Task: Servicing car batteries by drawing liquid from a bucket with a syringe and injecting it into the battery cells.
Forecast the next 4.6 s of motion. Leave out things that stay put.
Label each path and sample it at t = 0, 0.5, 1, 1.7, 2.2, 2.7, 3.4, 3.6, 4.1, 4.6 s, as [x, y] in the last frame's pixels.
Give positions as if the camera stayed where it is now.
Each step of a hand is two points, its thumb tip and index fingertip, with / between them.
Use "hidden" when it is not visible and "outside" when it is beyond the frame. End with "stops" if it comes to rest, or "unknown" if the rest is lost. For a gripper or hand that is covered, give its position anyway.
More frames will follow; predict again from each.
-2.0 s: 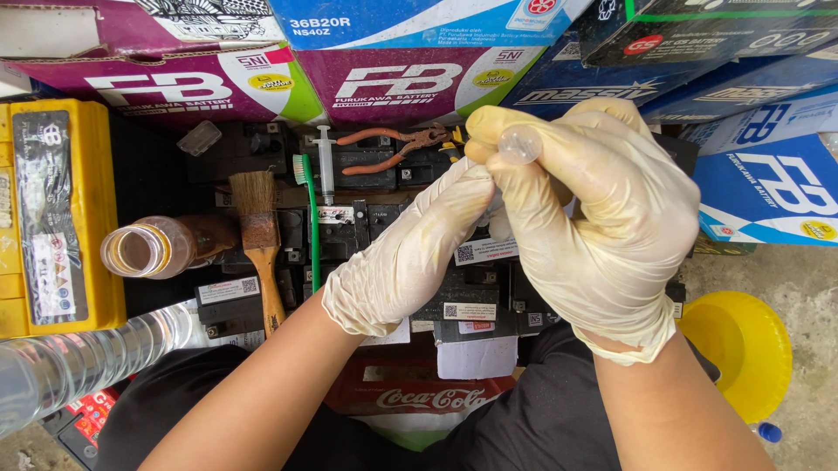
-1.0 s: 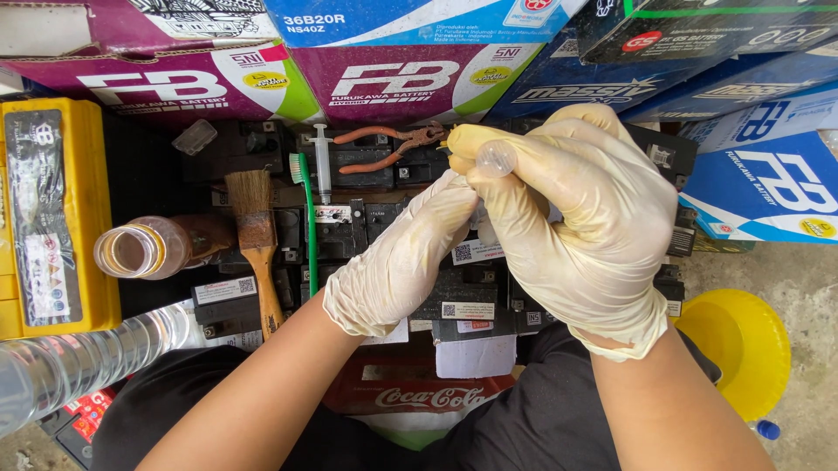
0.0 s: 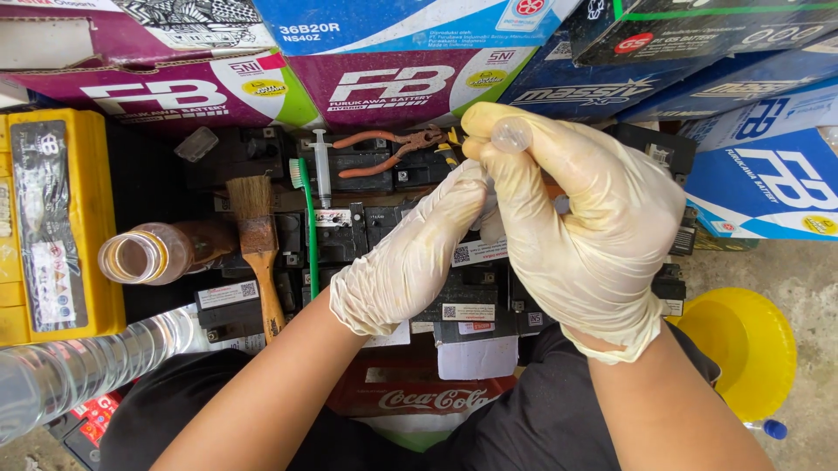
large clear plastic syringe: [500, 160] [489, 178] [491, 180] [501, 160] [508, 157] [508, 151] stops
left hand: [477, 186]/[517, 147] [470, 185]/[505, 143] [468, 187]/[506, 154] [478, 180]/[526, 175] [480, 188]/[530, 155] [477, 185]/[527, 153] [474, 191]/[511, 173] [476, 188]/[512, 187] [476, 188]/[513, 184] [478, 188]/[519, 179]
right hand: [504, 132]/[492, 121] [493, 136]/[483, 119] [498, 137]/[489, 122] [504, 129]/[492, 117] [519, 118]/[500, 103] [525, 91]/[502, 76] [517, 100]/[498, 94] [517, 96]/[500, 95] [518, 98]/[503, 107] [520, 110]/[520, 102]

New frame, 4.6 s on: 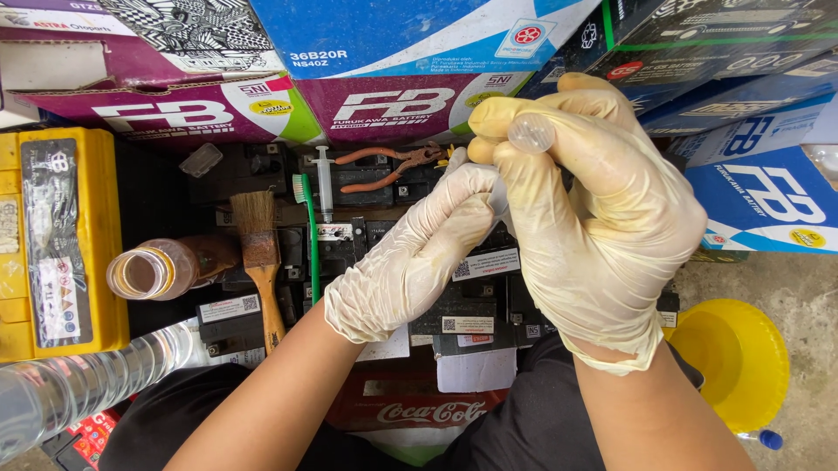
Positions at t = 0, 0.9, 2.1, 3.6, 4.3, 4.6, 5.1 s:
large clear plastic syringe: [508, 171] [509, 173] [510, 173] [513, 173] [521, 164] [521, 171] [525, 180]
left hand: [477, 207]/[515, 197] [478, 207]/[517, 202] [476, 209]/[514, 210] [483, 207]/[518, 201] [485, 209]/[524, 207] [486, 212]/[522, 208] [493, 216]/[520, 217]
right hand: [517, 137]/[517, 130] [520, 132]/[505, 125] [525, 131]/[508, 125] [529, 129]/[513, 128] [539, 110]/[509, 109] [534, 120]/[509, 121] [546, 138]/[523, 132]

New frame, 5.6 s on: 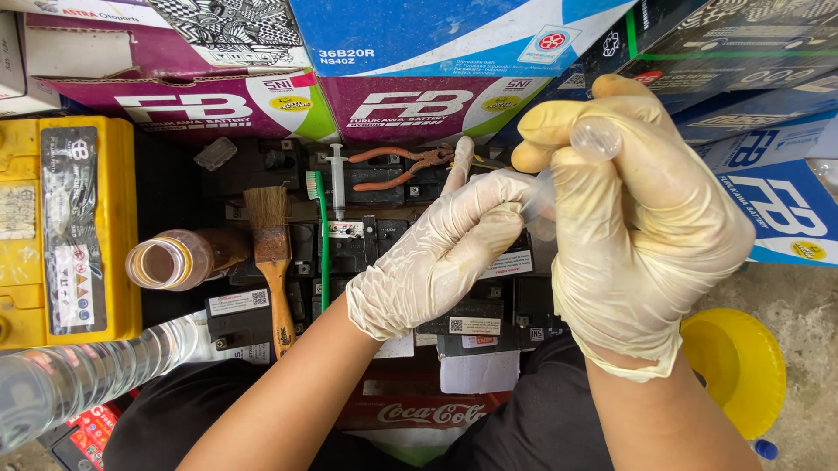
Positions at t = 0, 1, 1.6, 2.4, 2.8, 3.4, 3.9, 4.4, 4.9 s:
large clear plastic syringe: [553, 181] [553, 179] [556, 179] [553, 177] [551, 177] [552, 169] [558, 172] [448, 237] outside
left hand: [515, 216]/[544, 218] [514, 217]/[544, 212] [515, 217]/[545, 209] [516, 216]/[546, 215] [513, 216]/[543, 213] [512, 209]/[543, 208] [520, 212]/[551, 211] [550, 291]/[607, 235] outside
right hand: [588, 127]/[543, 128] [590, 128]/[550, 128] [590, 129]/[554, 129] [588, 134]/[557, 130] [582, 134]/[552, 133] [584, 112]/[547, 104] [594, 121]/[563, 114] [837, 341]/[822, 175] outside

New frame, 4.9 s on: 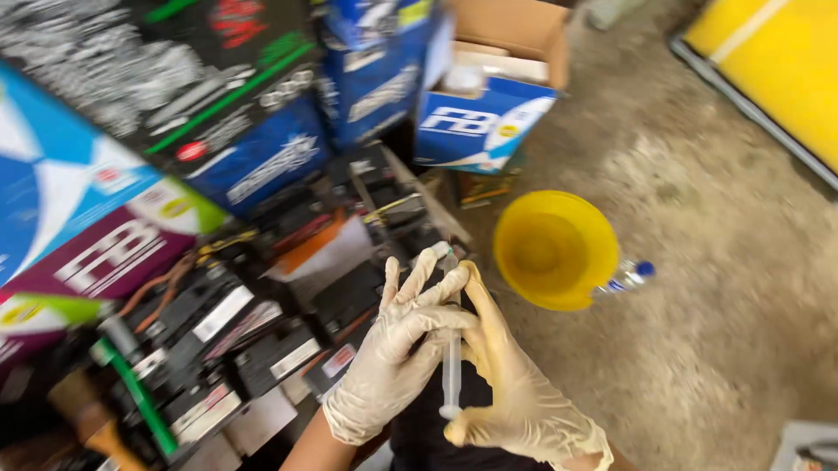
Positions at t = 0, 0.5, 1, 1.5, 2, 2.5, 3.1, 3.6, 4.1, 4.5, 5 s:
large clear plastic syringe: [452, 334] [588, 295] [557, 267] [548, 262] [543, 265] [536, 266] [535, 260] [537, 260] [542, 254] [539, 253] [533, 252]
left hand: [448, 326]/[469, 326] [590, 301]/[596, 283] [538, 282]/[537, 247] [532, 277]/[529, 244] [527, 279]/[523, 248] [522, 273]/[516, 252] [523, 269]/[519, 247] [536, 256]/[525, 247] [569, 212]/[559, 242] [560, 241]/[538, 239] [516, 260]/[510, 241]
right hand: [462, 433]/[464, 265] [549, 343]/[571, 266] [525, 298]/[551, 253] [516, 291]/[540, 252] [524, 281]/[531, 255] [512, 288]/[523, 260] [514, 281]/[526, 250] [509, 276]/[519, 253] [506, 264]/[516, 246] [517, 256]/[528, 241] [515, 265]/[524, 238]

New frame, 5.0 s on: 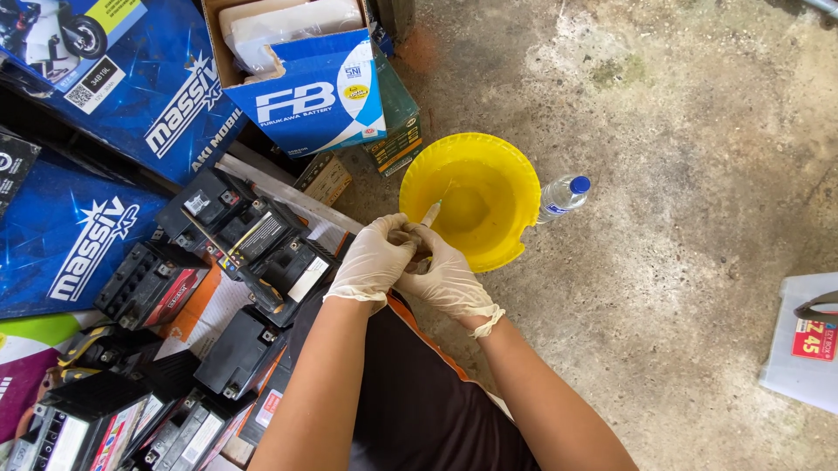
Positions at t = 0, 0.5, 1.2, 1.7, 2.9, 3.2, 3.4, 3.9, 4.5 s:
large clear plastic syringe: [420, 232] [420, 237] [419, 238] [422, 236] [423, 239] [423, 237] [422, 237] [420, 241] [408, 243]
left hand: [412, 241]/[404, 220] [416, 211]/[417, 222] [416, 208]/[409, 233] [422, 206]/[410, 237] [426, 207]/[408, 246] [427, 205]/[408, 246] [426, 204]/[405, 245] [418, 206]/[399, 249] [398, 210]/[403, 240]
right hand: [383, 267]/[399, 223] [386, 267]/[400, 234] [382, 273]/[393, 243] [381, 270]/[394, 246] [385, 269]/[395, 262] [382, 267]/[392, 268] [383, 266]/[393, 269] [383, 275]/[392, 278] [380, 265]/[385, 244]

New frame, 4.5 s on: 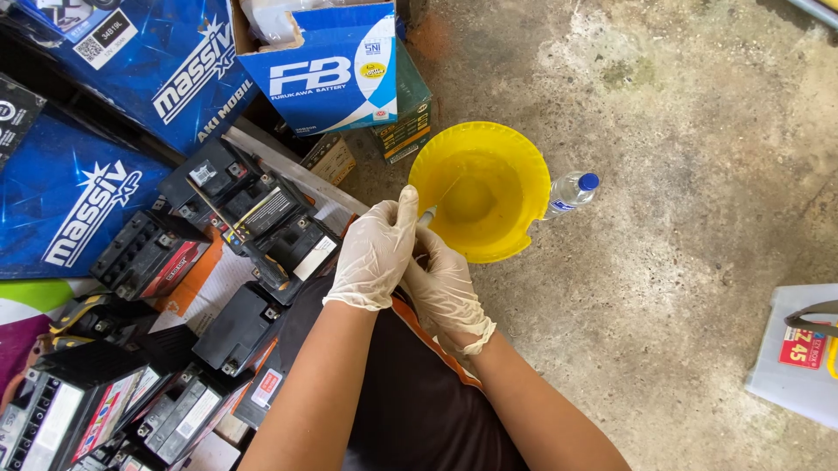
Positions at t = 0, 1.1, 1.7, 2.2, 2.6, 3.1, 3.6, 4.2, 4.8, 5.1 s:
large clear plastic syringe: [420, 228] [426, 234] [369, 231] outside outside outside outside outside outside outside
left hand: [414, 193]/[415, 224] [430, 229]/[422, 226] [330, 217]/[327, 175] outside outside outside outside outside outside outside
right hand: [391, 248]/[397, 228] [413, 234]/[406, 226] [351, 232]/[348, 204] outside outside outside outside outside outside outside

